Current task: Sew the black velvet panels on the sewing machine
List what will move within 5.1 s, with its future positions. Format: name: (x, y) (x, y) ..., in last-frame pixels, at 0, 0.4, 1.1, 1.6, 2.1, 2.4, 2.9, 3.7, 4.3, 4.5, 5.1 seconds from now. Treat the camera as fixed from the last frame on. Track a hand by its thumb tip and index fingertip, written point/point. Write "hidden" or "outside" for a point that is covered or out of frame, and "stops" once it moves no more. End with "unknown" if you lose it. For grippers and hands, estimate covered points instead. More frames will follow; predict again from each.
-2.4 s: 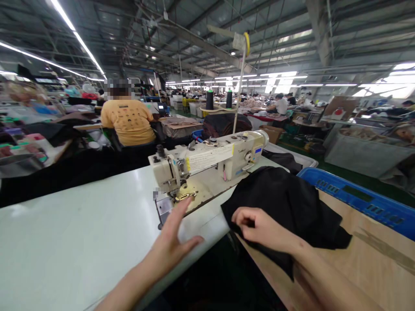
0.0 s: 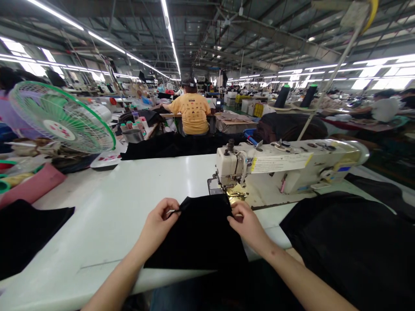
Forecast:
black velvet panel: (201, 234) (208, 241) (211, 241) (215, 240) (220, 233) (223, 234) (193, 222) (208, 230) (209, 219) (208, 209) (202, 180)
left hand: (179, 211)/(177, 211) (182, 212)/(187, 211) (182, 206)/(181, 207) (182, 204)/(180, 205) (187, 204)/(173, 203) (189, 205)/(173, 206) (195, 171)/(192, 171) (221, 192)/(220, 190) (229, 245)/(237, 239) (225, 245)/(238, 236) (221, 199)/(227, 198)
right hand: (230, 215)/(232, 218) (243, 212)/(238, 208) (251, 211)/(249, 205) (256, 208)/(255, 204) (259, 203)/(258, 203) (259, 202)/(259, 204) (240, 239)/(245, 233) (248, 251)/(241, 256) (251, 258)/(236, 251) (245, 242)/(233, 238) (231, 201)/(227, 200)

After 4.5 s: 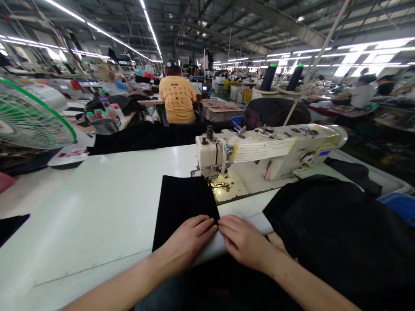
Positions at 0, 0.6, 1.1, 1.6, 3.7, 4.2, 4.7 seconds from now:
black velvet panel: (185, 207) (180, 175) (177, 173) (158, 173) (157, 176) stops
black velvet panel: (326, 226) (326, 226) (326, 226) hidden (203, 238) (204, 252) (206, 267)
left hand: (206, 242)/(219, 231) (202, 194)/(210, 192) (198, 189)/(203, 182) (184, 192)/(189, 186) (176, 212)/(172, 220) unknown
right hand: (226, 236)/(214, 234) (214, 195)/(209, 194) (289, 214)/(286, 210) unknown

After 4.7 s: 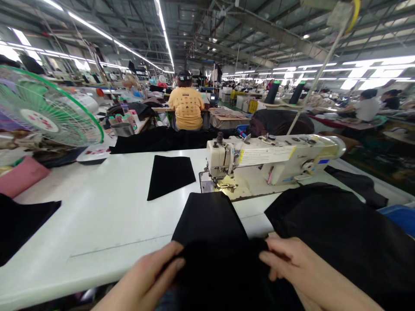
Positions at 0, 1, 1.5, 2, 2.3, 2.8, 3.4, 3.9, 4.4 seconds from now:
black velvet panel: (214, 246) (239, 213) (250, 246) (235, 230) (245, 218) (268, 215) (281, 212) (291, 242) (264, 238)
right hand: (258, 249)/(268, 271) (274, 195)/(269, 191) unknown

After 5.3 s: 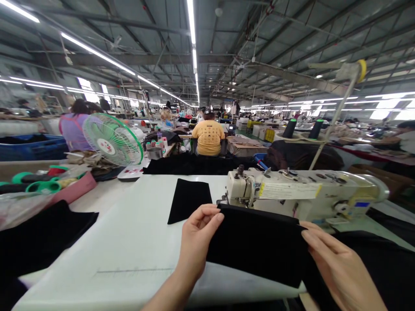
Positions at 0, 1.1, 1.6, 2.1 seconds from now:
black velvet panel: (256, 244) (253, 244) (251, 243) (217, 230)
left hand: (222, 214)/(218, 214) (216, 209)/(209, 211) (219, 215)/(207, 215) (205, 196)/(196, 199)
right hand: (303, 232)/(298, 224) (294, 235)/(293, 232) (294, 226)/(293, 230) (268, 271)/(269, 255)

